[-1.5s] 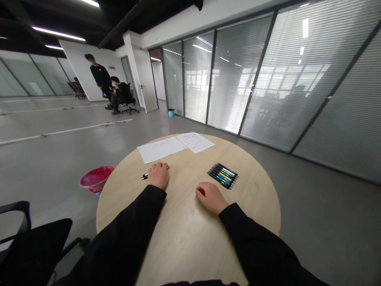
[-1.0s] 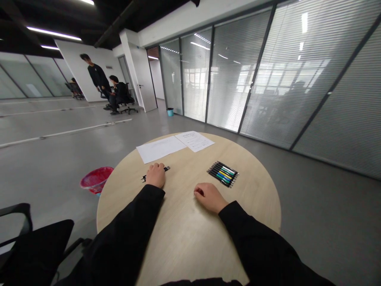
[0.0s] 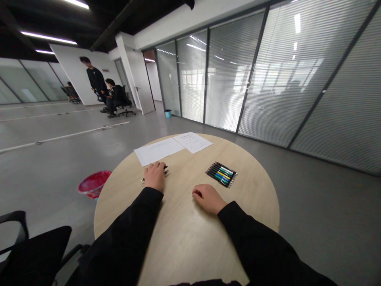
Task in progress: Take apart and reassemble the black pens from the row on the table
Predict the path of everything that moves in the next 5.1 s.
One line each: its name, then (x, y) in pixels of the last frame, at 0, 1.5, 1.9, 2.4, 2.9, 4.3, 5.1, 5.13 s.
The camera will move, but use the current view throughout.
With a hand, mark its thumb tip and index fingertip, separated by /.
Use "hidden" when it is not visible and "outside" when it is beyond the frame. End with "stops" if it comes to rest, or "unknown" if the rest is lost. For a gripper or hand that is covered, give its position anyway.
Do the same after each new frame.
black pen with white label: (155, 173) (195, 181) (196, 175) stops
left hand: (164, 169)/(166, 168) (188, 177)/(185, 179) (185, 174)/(183, 177) stops
right hand: (195, 195)/(194, 197) (198, 184)/(197, 185) (206, 177)/(203, 175) (210, 174)/(208, 171) stops

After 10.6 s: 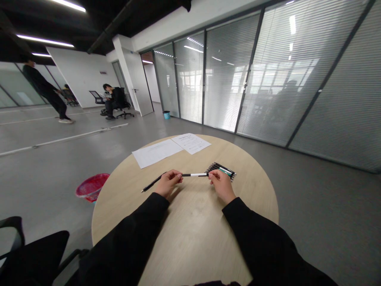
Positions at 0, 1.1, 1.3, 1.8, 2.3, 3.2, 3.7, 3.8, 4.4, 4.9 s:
right hand: (210, 175)/(209, 175) (210, 173)/(210, 177) (210, 173)/(210, 177) (211, 173)/(210, 178) (210, 173)/(211, 178) (210, 173)/(210, 179) (210, 173)/(210, 179) (209, 174)/(209, 179) (204, 180)/(203, 181) (205, 180)/(204, 180)

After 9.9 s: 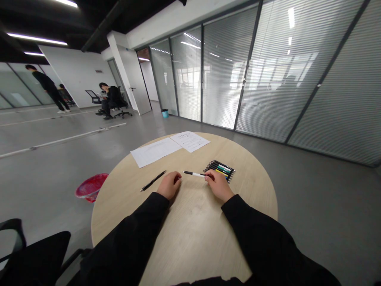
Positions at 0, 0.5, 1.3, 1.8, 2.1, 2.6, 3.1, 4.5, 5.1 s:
thin ink refill: hidden hidden (181, 172) (181, 170) (174, 166) (182, 170) (183, 171) (189, 179) (192, 181)
left hand: (181, 181)/(181, 180) (182, 183)/(184, 180) (180, 173)/(179, 175) (174, 169)/(173, 171) (168, 167)/(167, 169) (174, 171)/(173, 173) (175, 172)/(174, 174) (183, 175)/(181, 178) (183, 181)/(182, 183)
right hand: (206, 177)/(204, 178) (206, 178)/(204, 179) (206, 178)/(203, 179) (210, 173)/(208, 173) (211, 172)/(209, 172) (205, 179)/(203, 179) (205, 184)/(201, 183) (201, 182)/(201, 184) (204, 185)/(204, 187)

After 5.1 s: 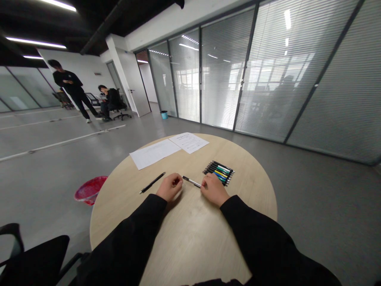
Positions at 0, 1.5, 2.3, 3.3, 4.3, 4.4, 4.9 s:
black pen with white label: (194, 183) (194, 182) (194, 182) (194, 182) (199, 171) stops
left hand: (182, 183)/(182, 185) (184, 190)/(181, 193) (184, 188)/(182, 192) (179, 183)/(181, 180) (188, 184)/(189, 188) stops
right hand: (204, 186)/(204, 188) (202, 189)/(203, 191) (202, 189)/(203, 191) (203, 185)/(202, 185) (208, 177)/(207, 179) stops

